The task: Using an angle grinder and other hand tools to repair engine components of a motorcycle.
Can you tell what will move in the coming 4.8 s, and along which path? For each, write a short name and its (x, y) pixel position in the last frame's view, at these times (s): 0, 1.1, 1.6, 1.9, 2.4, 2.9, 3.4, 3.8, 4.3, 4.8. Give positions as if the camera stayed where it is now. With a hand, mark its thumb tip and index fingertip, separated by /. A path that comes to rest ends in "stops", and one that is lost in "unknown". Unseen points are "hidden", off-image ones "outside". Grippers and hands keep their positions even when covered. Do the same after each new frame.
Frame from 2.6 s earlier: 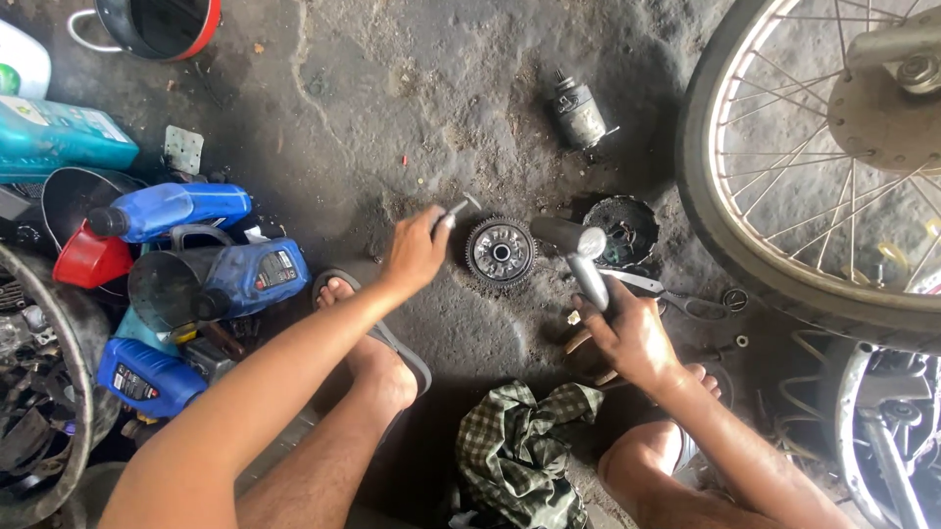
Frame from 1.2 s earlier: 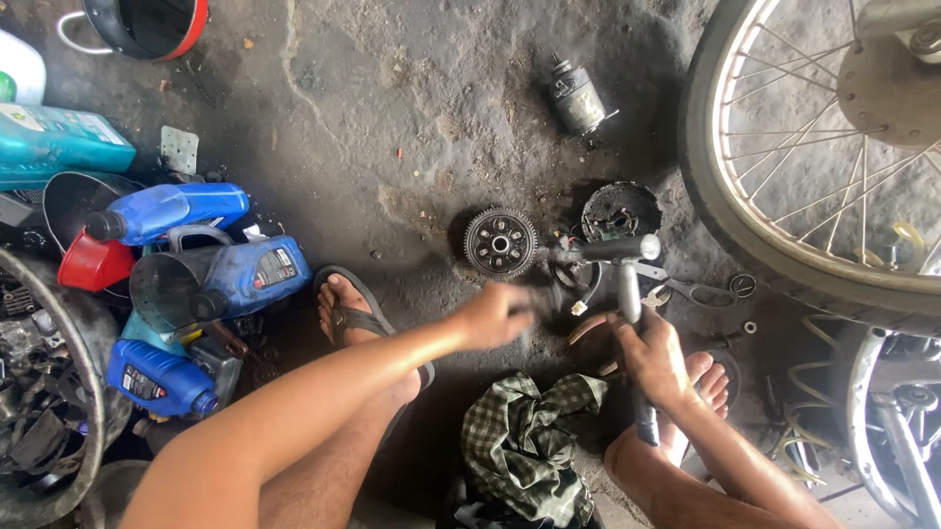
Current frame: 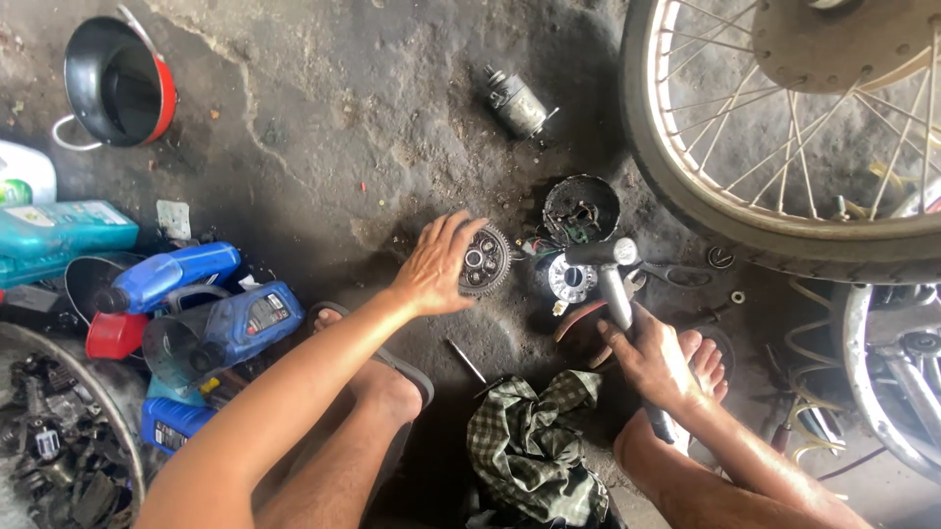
metal-handled hammer: (619, 304) (597, 302) (651, 295) (649, 288) (653, 275) stops
toothed gear with holes: (479, 259) (491, 267) (489, 265) (427, 285) (361, 270) (389, 302) (401, 313) stops
round metal clutch housing: hidden hidden hidden (449, 247) (449, 247) (449, 247) (449, 247) (453, 246) (448, 240) (380, 251)
left hand: (469, 306)/(479, 216) (478, 318)/(506, 234) (479, 311)/(509, 216) (414, 296)/(444, 234) (327, 267)/(360, 259) (403, 313)/(385, 267) (381, 340)/(386, 268) (349, 297)/(351, 254) (373, 300)/(361, 266) (283, 284)/(348, 226)
right hand: (604, 326)/(619, 319) (598, 333)/(607, 304) (653, 332)/(674, 321) (668, 323)/(680, 303) (653, 306)/(661, 285) (551, 308)/(543, 288) (493, 241)/(504, 225) (437, 300)/(450, 223) (422, 294)/(439, 207) (330, 347)/(378, 208)

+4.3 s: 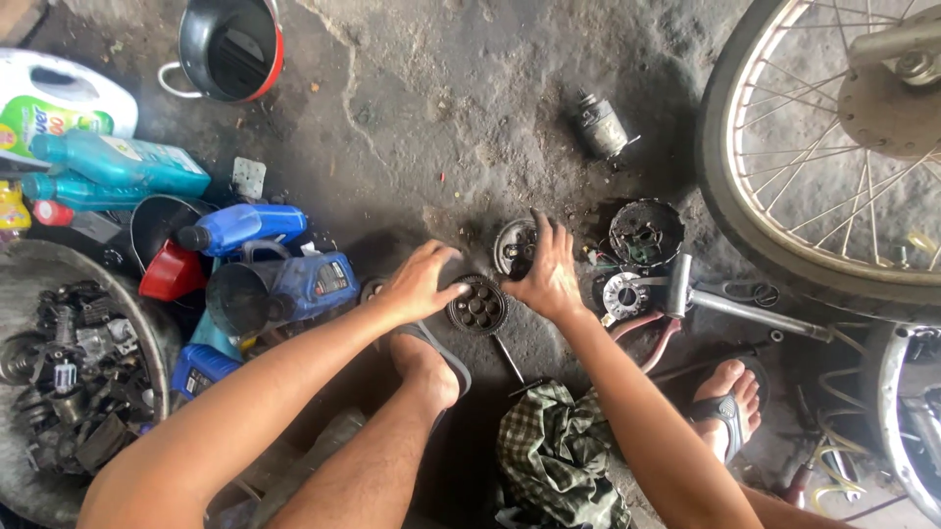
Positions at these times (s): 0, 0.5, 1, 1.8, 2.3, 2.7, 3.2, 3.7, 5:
round metal clutch housing: (522, 250) (475, 245) (459, 238) (444, 234) (449, 241) (446, 231) (434, 225) (436, 233) (412, 217)
small black rubber dampers: hidden hidden (501, 248) (561, 270) (548, 247) (545, 249) (528, 255) (514, 262) (525, 251)
left hand: (462, 289)/(455, 255) (439, 245)/(482, 210) (448, 249)/(473, 210) (422, 214)/(474, 213) (431, 227)/(479, 224) (430, 222)/(477, 213) (402, 194)/(469, 193) (411, 198)/(474, 199) (399, 199)/(435, 199)
right hand: (507, 291)/(540, 212) (460, 310)/(527, 194) (481, 300)/(529, 219) (521, 265)/(538, 235) (501, 245)/(514, 235) (527, 231)/(526, 229) (489, 259)/(506, 226) (486, 271)/(497, 236) (490, 251)/(502, 240)

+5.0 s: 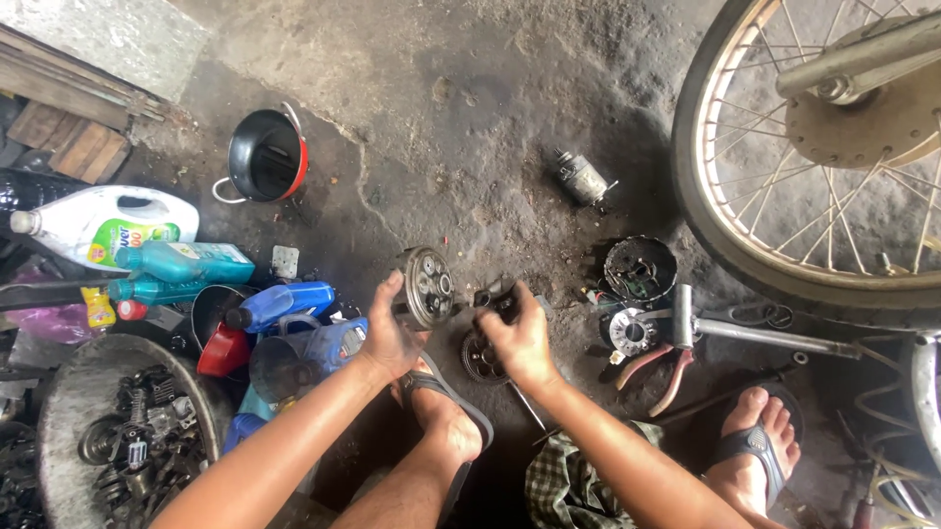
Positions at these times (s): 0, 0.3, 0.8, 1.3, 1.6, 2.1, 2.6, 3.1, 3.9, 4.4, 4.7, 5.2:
round metal clutch housing: (423, 288) (434, 289) (425, 294) (425, 297) (424, 296) (431, 305) (440, 312) (447, 315) (437, 301) (413, 292) stops
small black rubber dampers: (500, 306) (479, 321) (487, 319) (504, 313) (541, 301) (578, 275) stops
left hand: (394, 274)/(429, 270) (420, 294)/(432, 263) (414, 298)/(422, 266) (399, 290)/(430, 277) (381, 279)/(435, 267) (378, 273)/(451, 266) (387, 283)/(452, 286) (402, 304)/(436, 295) (421, 318)/(440, 262) (391, 290)/(414, 271) (388, 284)/(418, 272) (379, 280)/(427, 273)
right hand: (478, 310)/(489, 298) (461, 321)/(462, 316) (493, 307)/(487, 309) (520, 309)/(496, 307) (538, 301)/(540, 291) (523, 327)/(533, 305) (500, 332)/(500, 315) (474, 334)/(474, 300) (481, 333)/(472, 296) (615, 331)/(623, 326) (586, 292)/(590, 290) (567, 294)/(570, 293)

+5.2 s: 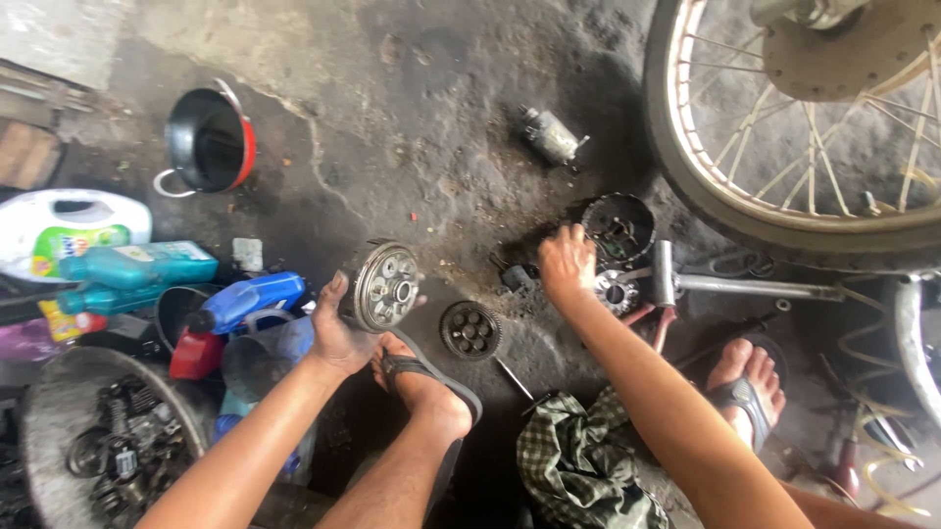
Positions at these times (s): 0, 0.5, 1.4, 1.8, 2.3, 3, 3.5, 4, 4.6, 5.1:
toothed gear with holes: (470, 329) (470, 329) (470, 329) (470, 329) (470, 329) (470, 329) (470, 329) (444, 329) (427, 330) (440, 325)
round metal clutch housing: (382, 285) (387, 293) (388, 297) (386, 296) (392, 289) (386, 290) (378, 283) (370, 285) (351, 283) (331, 284)
left hand: (339, 275)/(394, 258) (332, 272)/(403, 256) (333, 274)/(402, 262) (332, 273)/(400, 261) (336, 267)/(400, 253) (324, 268)/(407, 251) (314, 263)/(391, 246) (311, 262)/(381, 245) (289, 260)/(367, 243) (254, 270)/(338, 238)
right hand: (549, 258)/(553, 256) (504, 265)/(500, 260) (462, 320)/(452, 270) (454, 320)/(451, 276) (473, 301)/(476, 285) (529, 233)/(545, 227) (518, 243)/(527, 193) (464, 370)/(441, 307) (436, 371)/(441, 304) (460, 346)/(443, 303)

